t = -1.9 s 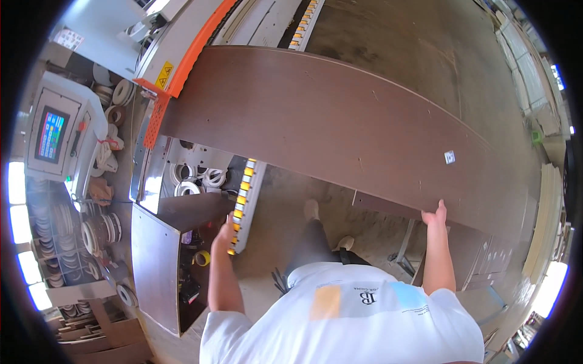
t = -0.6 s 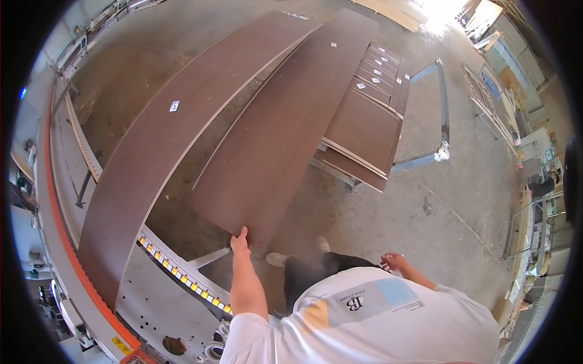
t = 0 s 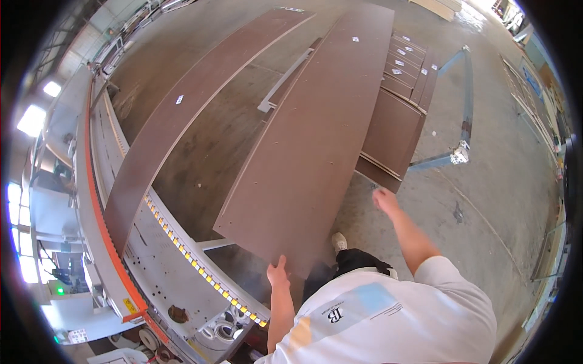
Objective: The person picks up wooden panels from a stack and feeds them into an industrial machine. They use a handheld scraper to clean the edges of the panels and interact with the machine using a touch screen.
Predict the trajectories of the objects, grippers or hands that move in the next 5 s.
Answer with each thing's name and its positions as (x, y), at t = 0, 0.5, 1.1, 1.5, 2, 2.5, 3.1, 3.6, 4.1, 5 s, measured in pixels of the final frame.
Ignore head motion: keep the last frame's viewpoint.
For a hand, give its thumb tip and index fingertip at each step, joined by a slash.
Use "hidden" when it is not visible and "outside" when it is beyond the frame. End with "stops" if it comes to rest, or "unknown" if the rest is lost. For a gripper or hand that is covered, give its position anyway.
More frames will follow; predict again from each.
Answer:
long wide brown panel: (314, 132) (306, 155) (258, 247) (239, 275) (273, 219) (254, 254) (248, 264) (230, 278) (226, 271) (185, 226)
left hand: (283, 255)/(282, 257) (270, 302)/(272, 300) (224, 342)/(235, 345) (215, 356)/(223, 358) (244, 334)/(230, 335) (246, 329)/(233, 332) (229, 335)/(219, 335) (211, 343)/(204, 346) (203, 336)/(197, 340) (177, 301)/(170, 303)
right hand: (374, 191)/(374, 195) (365, 151)/(363, 159) (329, 219)/(322, 219) (302, 262)/(299, 265) (351, 174)/(347, 184) (355, 142)/(350, 148) (368, 158)/(370, 160) (353, 180)/(357, 181) (334, 178)/(338, 181) (305, 220)/(310, 215)

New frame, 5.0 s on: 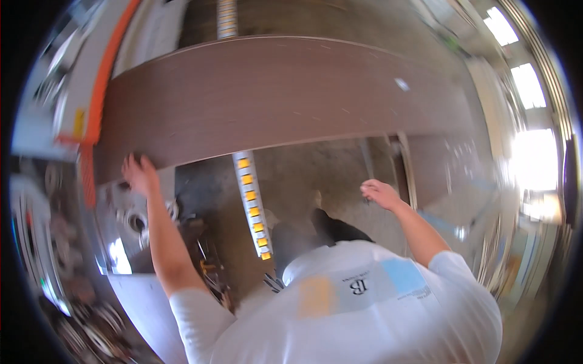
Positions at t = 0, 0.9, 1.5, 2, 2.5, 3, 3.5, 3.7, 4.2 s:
long wide brown panel: (296, 91) (384, 38) stops
brown panel with colorful sticker: (433, 168) (433, 168) (417, 145) (415, 145) (418, 140) (418, 138) (415, 142) stops
left hand: (143, 157)/(132, 153) (264, 238)/(258, 239) (276, 211)/(271, 219) (274, 177)/(272, 191) (302, 189)/(306, 202) (316, 199)/(322, 208) (319, 189)/(324, 200) (344, 150)/(343, 157) (386, 151)/(379, 153)
right hand: (365, 187)/(364, 186) (387, 210)/(383, 212) (401, 204)/(399, 210) (399, 209)/(396, 216) (394, 213)/(391, 216) (400, 213)/(397, 214) (395, 218)/(392, 220) (393, 224)/(390, 226) (392, 233)/(389, 234)

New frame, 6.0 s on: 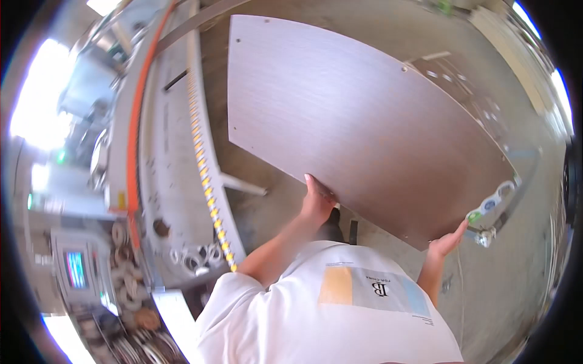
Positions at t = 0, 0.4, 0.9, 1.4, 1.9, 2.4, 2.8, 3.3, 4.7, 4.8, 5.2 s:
brown panel with colorful sticker: (360, 127) (241, 248) (191, 280) (199, 257) (196, 261) (195, 262) (200, 256) (193, 261) (178, 289) (177, 294) (178, 295)
metal wand tool with hose: hidden hidden (111, 302) (111, 302) (111, 302) (111, 302) (111, 302) (111, 302) (192, 334) (196, 339) (235, 331)
left hand: (311, 171)/(329, 168) (252, 278)/(262, 271) (217, 293)/(225, 289) (254, 324)/(263, 322) (243, 328)/(254, 324) (235, 330)/(247, 328) (234, 328)/(242, 327) (125, 306)/(119, 309) (207, 340)/(214, 344) (210, 344)/(216, 349) (237, 348)/(236, 349)
right hand: (466, 225)/(464, 215) (386, 204)/(382, 202) (285, 223)/(295, 223) (289, 233)/(292, 231) (286, 239)/(285, 238) (286, 240)/(287, 238) (295, 233)/(298, 231) (284, 240)/(289, 238) (284, 251)/(286, 255) (280, 254)/(284, 258) (275, 254)/(281, 256)

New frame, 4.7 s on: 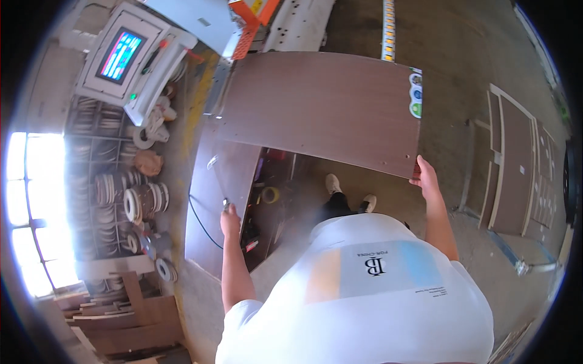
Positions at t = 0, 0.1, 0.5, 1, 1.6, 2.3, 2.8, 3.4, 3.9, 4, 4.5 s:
brown panel with colorful sticker: (328, 105) (322, 106) (324, 107) (319, 105) (323, 110) (319, 89) (328, 55) outside stops
metal wand tool with hose: (221, 189) (223, 198) (289, 210) (255, 168) (263, 149) (257, 111) (262, 72) (141, 118) hidden hidden hidden
left hand: (242, 204)/(242, 215) (241, 211)/(240, 222) (282, 231)/(273, 233) (260, 173)/(265, 183) (283, 170)/(287, 171) (280, 128)/(281, 125) (269, 95)/(268, 98) (149, 120)/(148, 121) (194, 95)/(196, 95) (219, 93)/(222, 93) (404, 120)/(404, 119)
right hand: (420, 155)/(412, 161) (416, 154)/(410, 162) (412, 151)/(408, 158) (419, 145)/(413, 153) (411, 164)/(412, 168) (395, 144)/(403, 151) (401, 101)/(404, 108) (404, 221)/(402, 225) (403, 217)/(402, 220) (407, 212)/(405, 216) (443, 225)/(438, 227)

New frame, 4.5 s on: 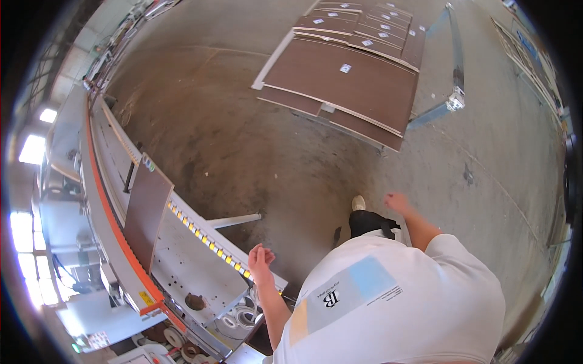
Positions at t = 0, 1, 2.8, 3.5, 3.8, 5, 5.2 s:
plain brown rectangular panel: (342, 82) (338, 77) (266, 186) (239, 309) (225, 322) (177, 275) (177, 275)
left hand: (260, 249)/(261, 246) (322, 110)/(324, 118) (285, 250)/(290, 236) (269, 320)/(269, 316) (262, 327)/(261, 326) (285, 319)/(288, 321) (309, 321)/(312, 322)
right hand: (384, 197)/(385, 200) (394, 149)/(400, 152) (389, 114)/(384, 117) (267, 201)/(278, 203) (261, 237)/(267, 236) (270, 239)/(273, 232) (338, 223)/(342, 215)

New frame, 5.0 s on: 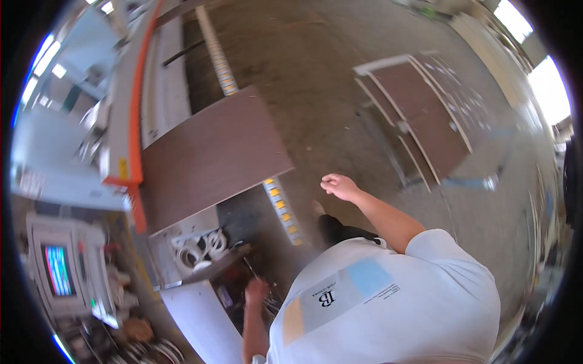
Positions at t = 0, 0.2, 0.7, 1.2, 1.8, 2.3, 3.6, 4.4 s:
metal cart loaded with panels: (437, 114) (437, 114) (437, 114) (433, 119) (443, 122) (436, 133) (473, 152) (494, 139)
left hand: (257, 277)/(260, 281) (275, 293)/(278, 296) (292, 301)/(297, 303) (330, 330)/(335, 331) outside (451, 352)/(454, 349) (522, 262)/(523, 257) (534, 237)/(531, 241)
right hand: (323, 184)/(324, 181) (378, 212)/(381, 209) (475, 176)/(481, 172) (474, 183)/(478, 181) (461, 185)/(461, 172) (476, 183)/(475, 173) (536, 186)/(532, 175) (539, 153)/(539, 149)

